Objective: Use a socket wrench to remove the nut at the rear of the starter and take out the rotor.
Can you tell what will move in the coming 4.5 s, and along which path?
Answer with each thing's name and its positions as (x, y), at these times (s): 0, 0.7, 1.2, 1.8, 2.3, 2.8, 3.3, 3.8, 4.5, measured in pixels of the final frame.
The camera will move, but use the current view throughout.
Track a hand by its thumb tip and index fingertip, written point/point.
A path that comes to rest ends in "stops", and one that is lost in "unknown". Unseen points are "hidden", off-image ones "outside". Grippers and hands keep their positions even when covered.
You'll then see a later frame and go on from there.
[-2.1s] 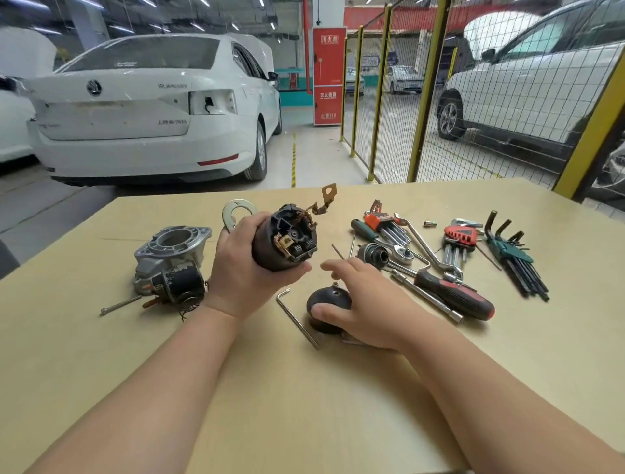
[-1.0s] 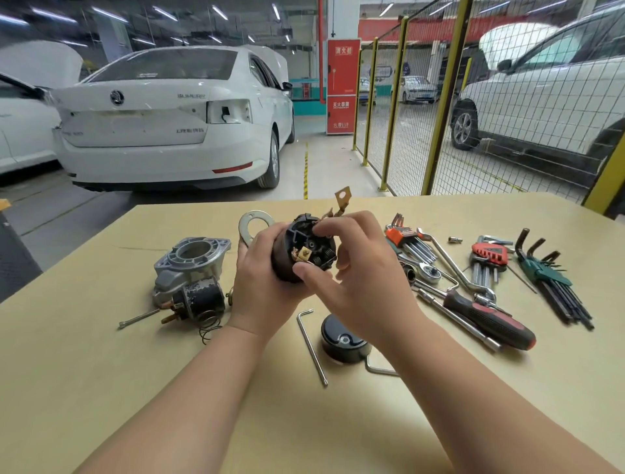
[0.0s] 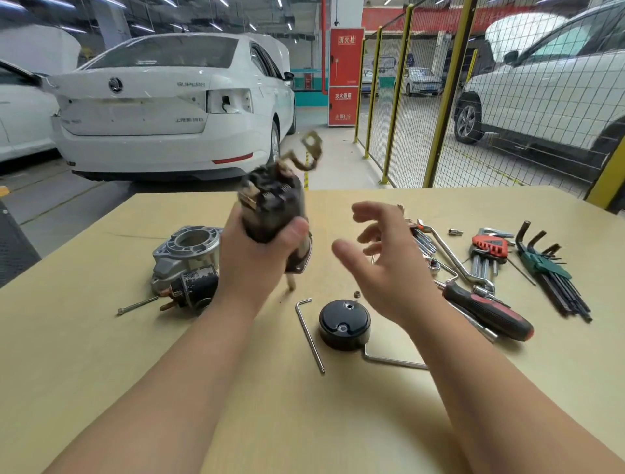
black cylindrical starter motor body: (272, 207) (246, 226) (234, 227) (280, 255) (284, 260) (283, 262) (288, 271) (262, 278) (262, 278)
metal gear plate with shaft: (298, 254) (284, 253) (300, 245) (336, 229) (321, 240) (314, 244) stops
round black end cap: (345, 324) (345, 324) (345, 324) (345, 324) (345, 324) (345, 324) (370, 358) (341, 339) (321, 322)
silver L-shaped hex key: (309, 335) (309, 335) (309, 335) (309, 335) (309, 335) (309, 335) (309, 335) (297, 308) hidden
pinion drive gear: (400, 265) (400, 265) (400, 265) (400, 265) (400, 265) (400, 265) (400, 265) (400, 265) (412, 298)
left hand: (304, 221)/(283, 200) (227, 198)/(265, 204) (201, 198)/(242, 208) (292, 230)/(280, 237) (292, 230)/(280, 246) (296, 243)/(281, 254) (306, 244)/(289, 232) (288, 339)/(289, 329) (284, 377)/(271, 383)
right hand: (333, 241)/(349, 207) (284, 264)/(296, 256) (310, 260)/(317, 260) (348, 218)/(341, 228) (331, 240)/(343, 235) (349, 242)/(337, 231) (349, 364)/(349, 309) (327, 355)/(334, 312) (402, 314)/(404, 281)

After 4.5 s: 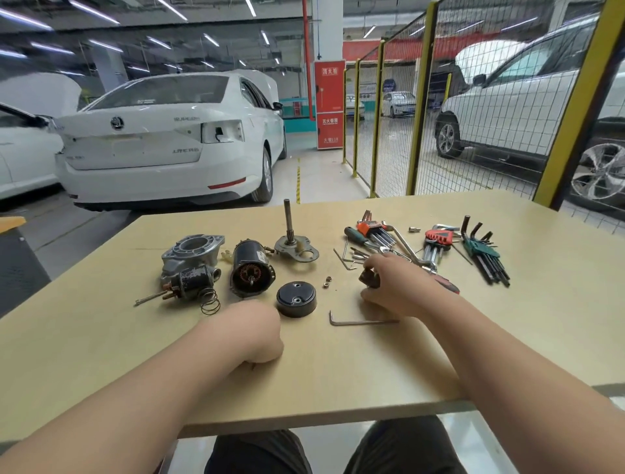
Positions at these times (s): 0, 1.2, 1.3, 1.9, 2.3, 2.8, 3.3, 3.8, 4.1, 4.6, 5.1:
black cylindrical starter motor body: (251, 269) (251, 269) (251, 269) (251, 269) (251, 270) (254, 276) (273, 271) (265, 266) stops
silver L-shaped hex key: hidden hidden (383, 285) (395, 286) (393, 275) stops
pinion drive gear: (371, 278) (285, 260) (285, 260) (285, 260) (285, 260) (285, 255) (308, 259) stops
left hand: (269, 337)/(258, 341) (368, 288)/(368, 289) (363, 274)/(363, 271) (388, 252)/(384, 245) (255, 234)/(245, 225) (269, 255)/(233, 244) (272, 232)/(252, 235) (267, 293)/(247, 284) (249, 293)/(249, 299) (159, 289)/(168, 274) (155, 295)/(156, 298)
right hand: (361, 289)/(364, 264) (399, 278)/(395, 283) (407, 274)/(401, 277) (407, 267)/(405, 267) (310, 255)/(305, 243) (281, 262)/(289, 254) (297, 267)/(313, 255) (316, 277)/(326, 273) (335, 294)/(328, 297) (243, 312)/(237, 310) (228, 300)/(248, 294)

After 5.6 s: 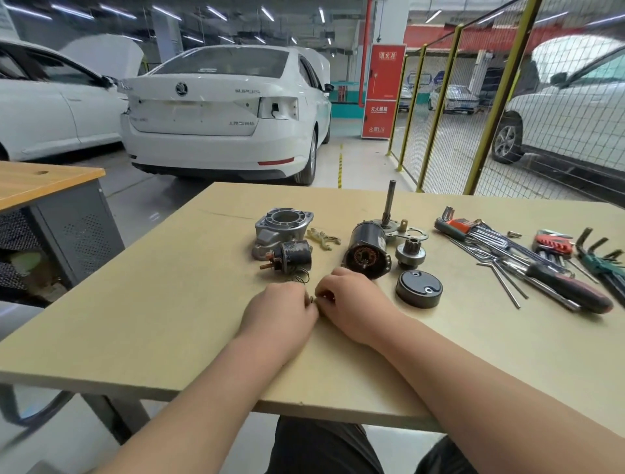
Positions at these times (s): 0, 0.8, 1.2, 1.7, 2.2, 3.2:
black solenoid with terminals: (292, 257) (262, 261) (236, 254) (237, 261) (237, 261) hidden
long through bolt: (312, 299) (330, 307) stops
metal solenoid plunger: (304, 250) (304, 250) (311, 233) (321, 210) (318, 248) (310, 252)
left hand: (312, 296)/(305, 300) (272, 264)/(253, 246) (235, 242)/(225, 243) (274, 247)/(271, 241) (284, 253)/(283, 240) (308, 246)/(293, 233)
right hand: (317, 292)/(313, 290) (344, 238)/(328, 243) (300, 242)/(301, 239) (319, 207)/(322, 197) (322, 241)/(329, 238) (430, 240)/(426, 238)

